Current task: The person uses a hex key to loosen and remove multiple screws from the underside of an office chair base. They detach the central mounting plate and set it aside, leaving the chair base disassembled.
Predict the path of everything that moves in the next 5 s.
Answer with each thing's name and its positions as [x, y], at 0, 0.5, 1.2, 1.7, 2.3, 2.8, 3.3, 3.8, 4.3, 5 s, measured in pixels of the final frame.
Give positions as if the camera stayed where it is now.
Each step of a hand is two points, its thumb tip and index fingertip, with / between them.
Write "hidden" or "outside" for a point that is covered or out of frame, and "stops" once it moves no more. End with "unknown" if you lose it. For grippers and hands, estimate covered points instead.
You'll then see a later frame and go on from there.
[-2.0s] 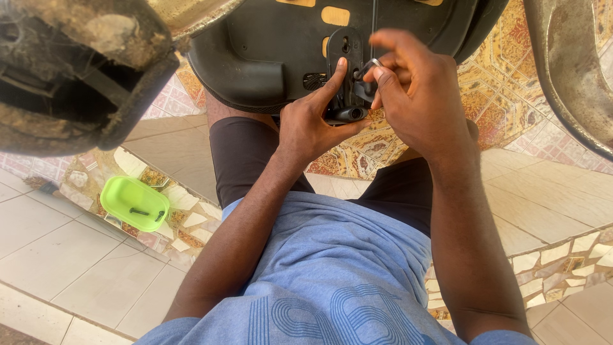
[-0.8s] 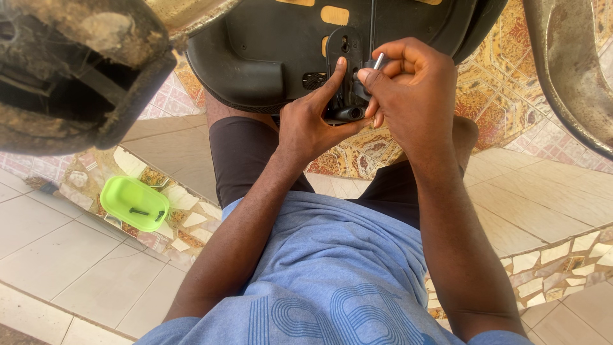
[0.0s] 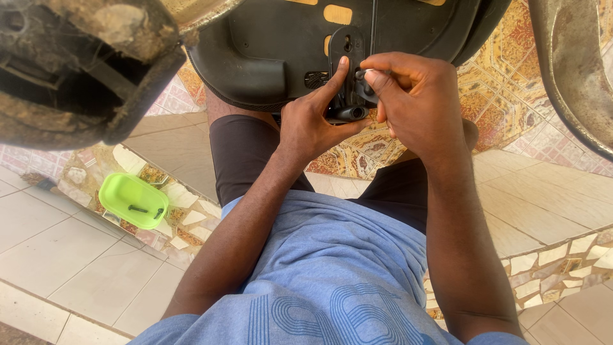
silver hex key: [367, 73] [388, 60] [370, 57] [376, 68] [395, 72] [372, 163] [357, 162] [355, 146] [354, 137] [350, 140]
black screw: [359, 75] [359, 76] [358, 70] [360, 73] hidden hidden hidden [359, 83] [353, 82] [343, 82]
black armrest with slotted mounting plate: [348, 84] [347, 84] [348, 85] [349, 86] [354, 91] [354, 91] [352, 94] [356, 98] [350, 102] [350, 97]
left hand: [366, 124]/[345, 59] [366, 125]/[344, 60] [367, 125]/[344, 60] [368, 124]/[345, 59] [343, 93]/[350, 63] [345, 93]/[348, 64] [346, 96]/[348, 67] [347, 93]/[361, 73] [353, 86]/[355, 76] [332, 81]/[335, 76]
right hand: [369, 74]/[362, 70] [377, 63]/[379, 55] [372, 67]/[361, 67] [389, 59]/[372, 65] [410, 65]/[391, 69] [392, 120]/[399, 152] [359, 115]/[365, 134] [357, 120]/[369, 118] [360, 115]/[372, 116] [356, 119]/[364, 119]

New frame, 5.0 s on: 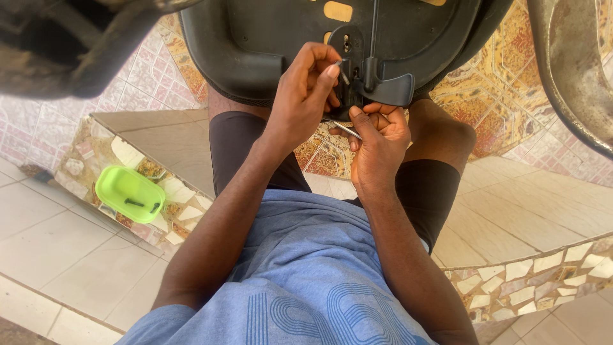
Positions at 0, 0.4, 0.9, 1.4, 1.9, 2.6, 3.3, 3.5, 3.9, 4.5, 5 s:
silver hex key: [349, 130] [343, 128] [350, 118] [350, 108] [339, 116] [340, 133] [351, 145] [353, 147] [377, 135] [365, 161] [380, 186]
black screw: [344, 73] [257, 119] [122, 183] [123, 185] stops
black armrest with slotted mounting plate: [351, 86] [340, 83] [335, 86] [336, 75] [325, 81] [336, 95] [339, 108] [340, 109] [343, 107] [331, 121] [320, 139]
left hand: [333, 68]/[335, 64] [238, 121]/[247, 111] [104, 187]/[116, 180] [104, 184]/[111, 178] [277, 133]/[275, 118] [332, 119]/[327, 106] [337, 144]/[337, 127] [336, 142]/[336, 127] [336, 145]/[337, 127] [328, 161]/[327, 149] [328, 181]/[326, 160]
right hand: [355, 109]/[364, 108] [351, 107]/[358, 109] [353, 102]/[361, 105] [354, 93]/[361, 97] [343, 97]/[350, 96] [346, 113]/[347, 107] [358, 120]/[356, 115] [364, 120]/[363, 114] [398, 101]/[385, 118] [361, 141]/[357, 132] [375, 171]/[378, 148]

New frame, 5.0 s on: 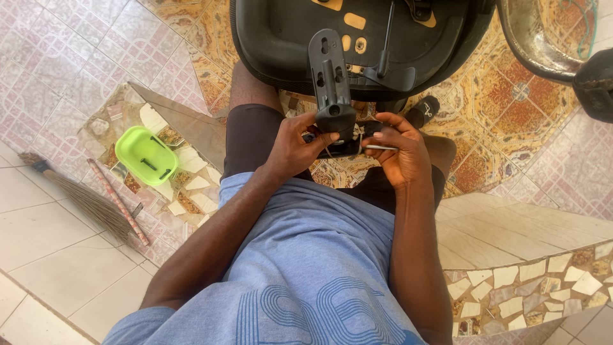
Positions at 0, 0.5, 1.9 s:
silver hex key: [381, 148] [414, 206] hidden
black armrest with slotted mounting plate: [333, 103] [424, 135] [487, 159]
left hand: [339, 137]/[338, 121] [409, 187]/[412, 154] [478, 160]/[480, 154]
right hand: [377, 133]/[379, 116] [423, 158]/[422, 157] [476, 161]/[476, 161]

